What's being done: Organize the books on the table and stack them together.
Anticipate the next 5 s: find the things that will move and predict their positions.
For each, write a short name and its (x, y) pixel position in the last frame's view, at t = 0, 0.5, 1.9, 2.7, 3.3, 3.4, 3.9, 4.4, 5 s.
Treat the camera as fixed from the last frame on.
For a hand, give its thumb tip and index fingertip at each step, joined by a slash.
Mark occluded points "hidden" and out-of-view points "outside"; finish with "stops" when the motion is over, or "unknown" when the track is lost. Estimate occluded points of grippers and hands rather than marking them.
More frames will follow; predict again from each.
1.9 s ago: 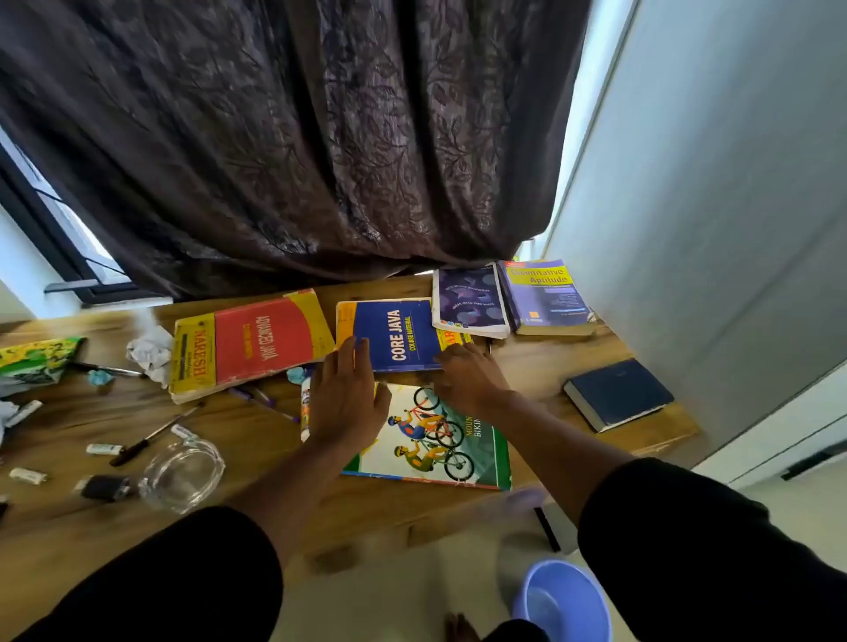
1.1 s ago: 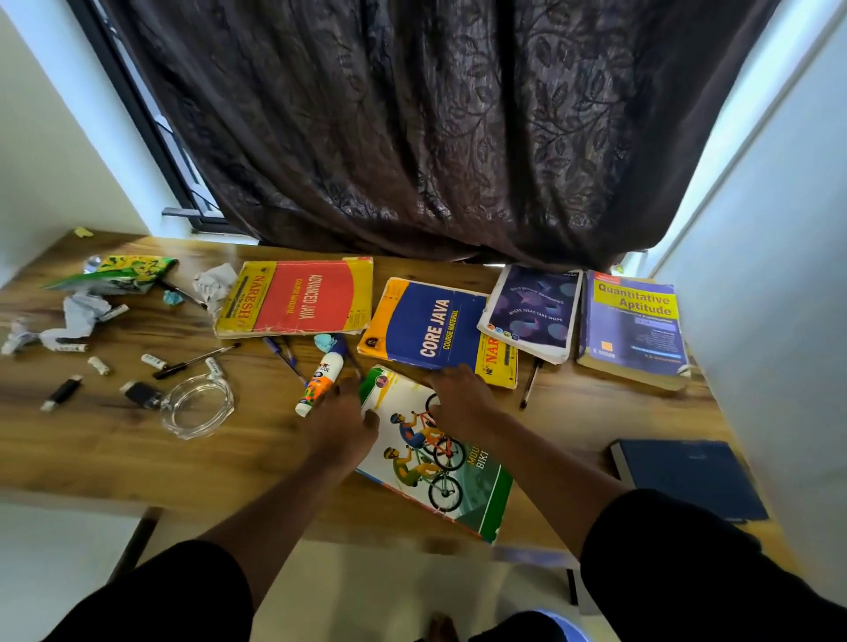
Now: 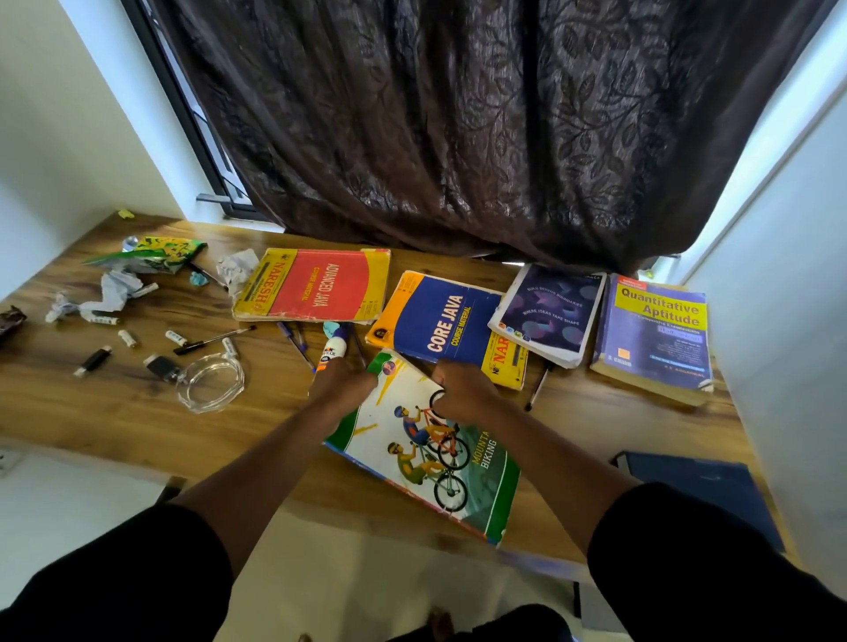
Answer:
green and white Mountain Biking notebook: (423, 445) (422, 413) (414, 413) (414, 415) (414, 415) (414, 415) (414, 415) (414, 415) (395, 484)
purple Classmate notebook: (549, 312) (549, 312) (549, 312) (551, 303) (562, 298) (559, 297) (461, 359) (422, 406) (430, 381)
left hand: (371, 380)/(363, 381) (379, 345)/(386, 343) (384, 400)/(362, 398) (509, 324)/(505, 307) (526, 301)/(525, 294) (523, 298)/(522, 290) (396, 393)/(398, 374) (367, 421)/(364, 390) (371, 386)/(372, 365)
right hand: (436, 405)/(438, 388) (444, 380)/(435, 364) (434, 399)/(454, 391) (527, 354)/(530, 321) (554, 321)/(550, 323) (571, 310)/(569, 315) (494, 377)/(495, 361) (450, 424)/(463, 400) (439, 413)/(466, 371)

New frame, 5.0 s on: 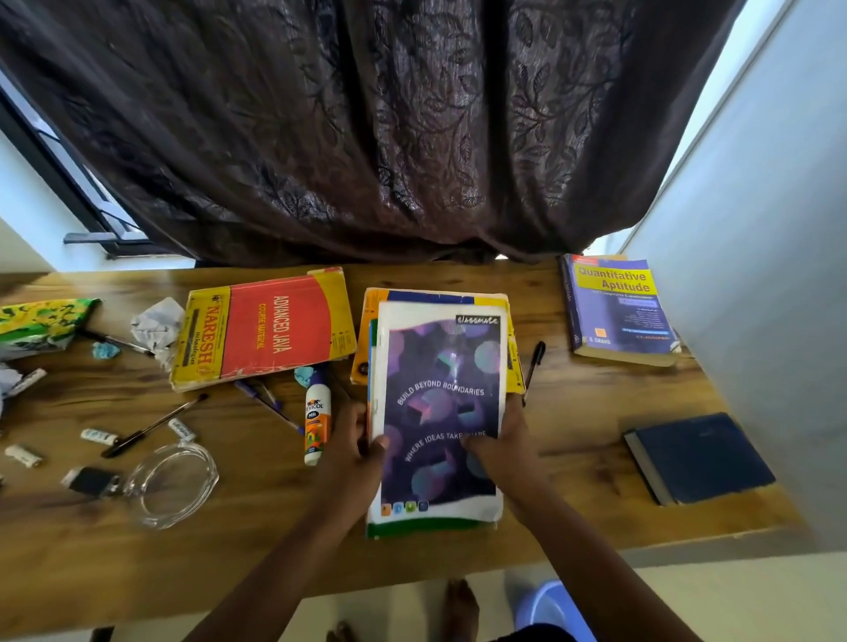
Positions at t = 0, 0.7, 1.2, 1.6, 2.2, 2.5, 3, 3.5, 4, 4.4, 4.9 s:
green and white Mountain Biking notebook: (426, 527) (444, 340) hidden hidden hidden hidden hidden hidden hidden hidden hidden
purple Classmate notebook: (438, 409) (441, 405) (421, 480) (425, 521) (410, 495) (408, 495) (411, 482) stops
blue and yellow Core Java book: (437, 299) (437, 299) (437, 299) (437, 299) (437, 299) (437, 299) (496, 326) (506, 314) (491, 315) (496, 297) (492, 276)
left hand: (383, 435)/(381, 414) (381, 430)/(370, 387) (374, 523)/(368, 489) (377, 496)/(369, 519) (372, 468)/(349, 470) (373, 472)/(349, 468) (384, 370)/(364, 373) (395, 345)/(381, 365) (398, 346)/(389, 357) (458, 303)/(419, 307) (451, 303)/(433, 287)
right hand: (465, 445)/(480, 393) (458, 432)/(490, 386) (463, 469)/(452, 446) (460, 499)/(451, 497) (445, 467)/(463, 468) (450, 458)/(473, 454) (506, 394)/(505, 354) (518, 382)/(506, 351) (539, 379)/(531, 347) (527, 382)/(525, 362) (548, 376)/(549, 336)

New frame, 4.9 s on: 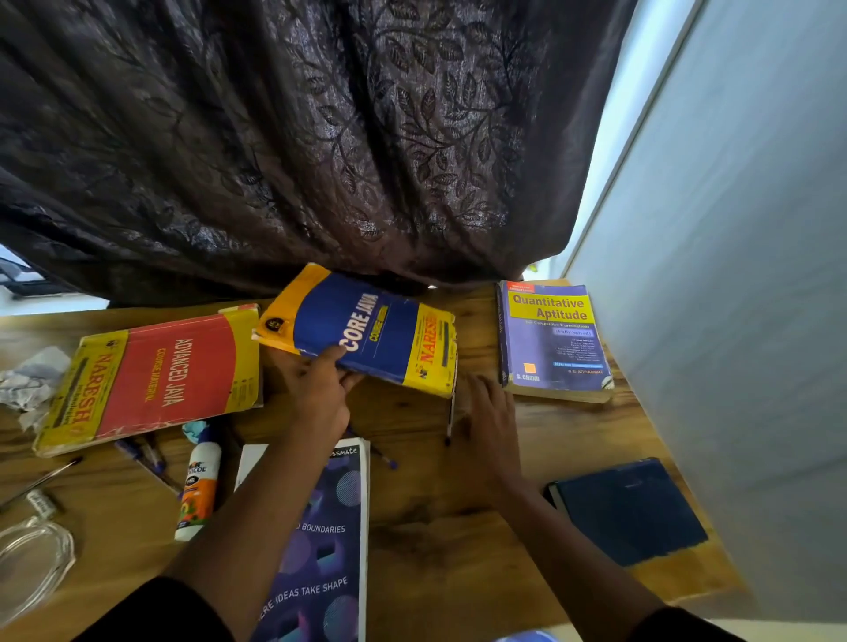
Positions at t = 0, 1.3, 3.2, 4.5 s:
blue and yellow Core Java book: (361, 327) (463, 497) (496, 505) (496, 505)
red and yellow Advanced Java book: (155, 376) (155, 376) (150, 373) (143, 359)
left hand: (348, 348)/(327, 331) (405, 430)/(395, 435) unknown
right hand: (464, 422)/(464, 378) (514, 500)/(519, 498) (222, 366)/(245, 357) (198, 364)/(209, 360)

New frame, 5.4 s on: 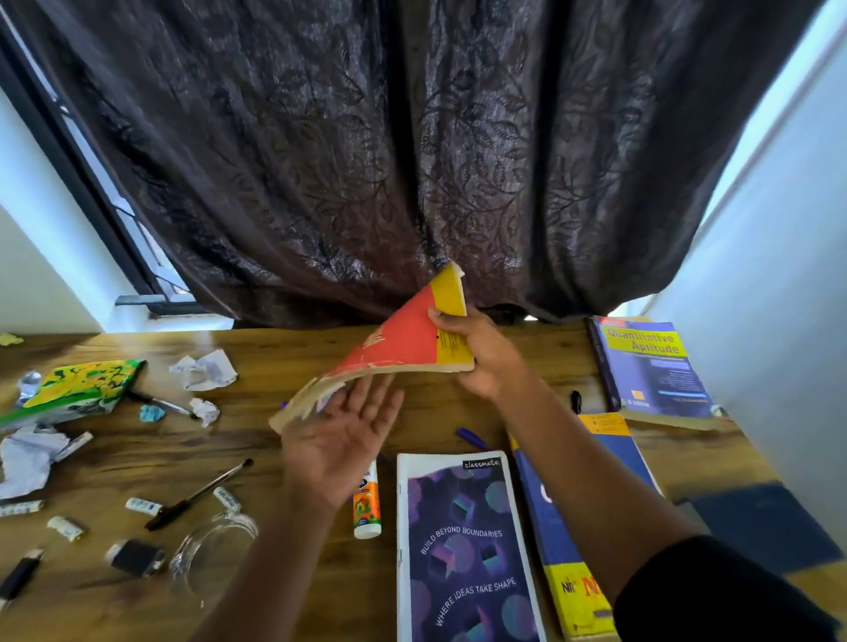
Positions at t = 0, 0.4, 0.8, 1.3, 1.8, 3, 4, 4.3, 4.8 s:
red and yellow Advanced Java book: (390, 347) (468, 416) (511, 477) (575, 501) (582, 510) (578, 590) stops
purple Quantitative Aptitude book: (652, 369) (652, 369) (652, 369) (652, 369) (652, 369) (658, 367) (649, 367) (659, 361) (704, 356)
right hand: (425, 319)/(419, 310) (564, 348)/(535, 336) (641, 393)/(604, 404) (719, 404)/(644, 411) (649, 445)/(644, 425) (674, 402)/(684, 392) (705, 401)/(700, 378) (706, 398)/(699, 381) (755, 379)/(736, 379)

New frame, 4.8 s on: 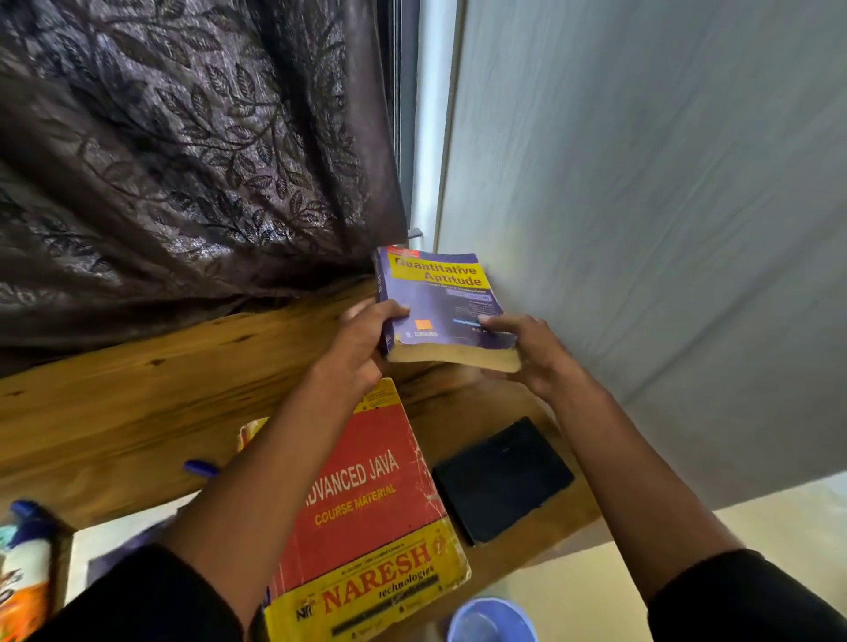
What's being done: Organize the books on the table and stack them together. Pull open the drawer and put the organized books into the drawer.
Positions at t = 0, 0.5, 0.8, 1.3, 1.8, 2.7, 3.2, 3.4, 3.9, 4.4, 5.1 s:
purple Quantitative Aptitude book: (443, 306) (373, 419) (353, 476) (347, 488) (353, 546) stops
small dark blue book: (503, 479) (503, 479) (503, 479) (503, 479) (503, 479) (517, 474) (434, 436) (378, 451) (327, 471) stops
left hand: (411, 314)/(407, 303) (331, 456)/(308, 421) (297, 506)/(279, 494) (282, 505)/(265, 502) (432, 480)/(422, 436) (487, 461)/(489, 440) (406, 444)/(386, 409) (354, 461)/(327, 431) (307, 488)/(276, 460) (301, 495)/(283, 474) outside
right hand: (477, 325)/(473, 325) (417, 436)/(421, 406) (396, 483)/(398, 440) (383, 498)/(388, 467) (473, 451)/(486, 416) (523, 472)/(562, 449) (447, 414)/(475, 368) (393, 424)/(407, 383) (343, 448)/(354, 407) (345, 450)/(360, 404) outside

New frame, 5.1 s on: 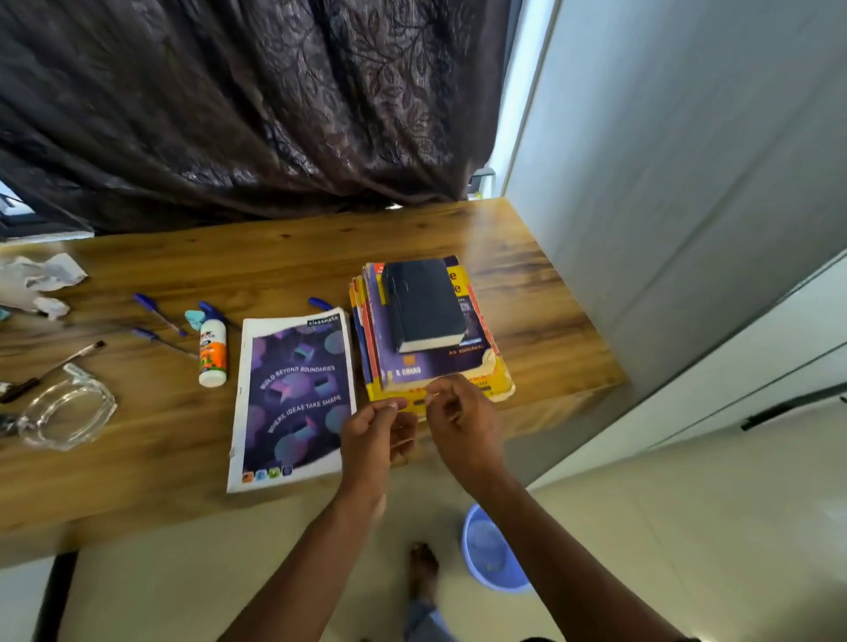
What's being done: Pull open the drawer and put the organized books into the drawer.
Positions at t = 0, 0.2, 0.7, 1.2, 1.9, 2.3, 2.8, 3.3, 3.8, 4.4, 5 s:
wooden desk drawer: (417, 443) (417, 443) (417, 443) (418, 450) (410, 477) (416, 500) (444, 546) (440, 542) (452, 602) outside (465, 633)
left hand: (394, 411)/(407, 407) (403, 457)/(414, 455) (370, 464)/(399, 462) (355, 475)/(389, 452) (362, 505)/(401, 484) (368, 539)/(405, 521) (441, 554)/(434, 538) (423, 556)/(408, 529) (446, 626)/(423, 614) outside (423, 525)/(424, 521)
right hand: (433, 397)/(431, 391) (423, 445)/(426, 453) (463, 449)/(455, 459) (487, 440)/(459, 437) (494, 466)/(467, 471) (504, 494)/(476, 495) (483, 534)/(486, 533) (487, 538)/(480, 515) (493, 615)/(493, 559) outside/(508, 615) (483, 490)/(493, 491)

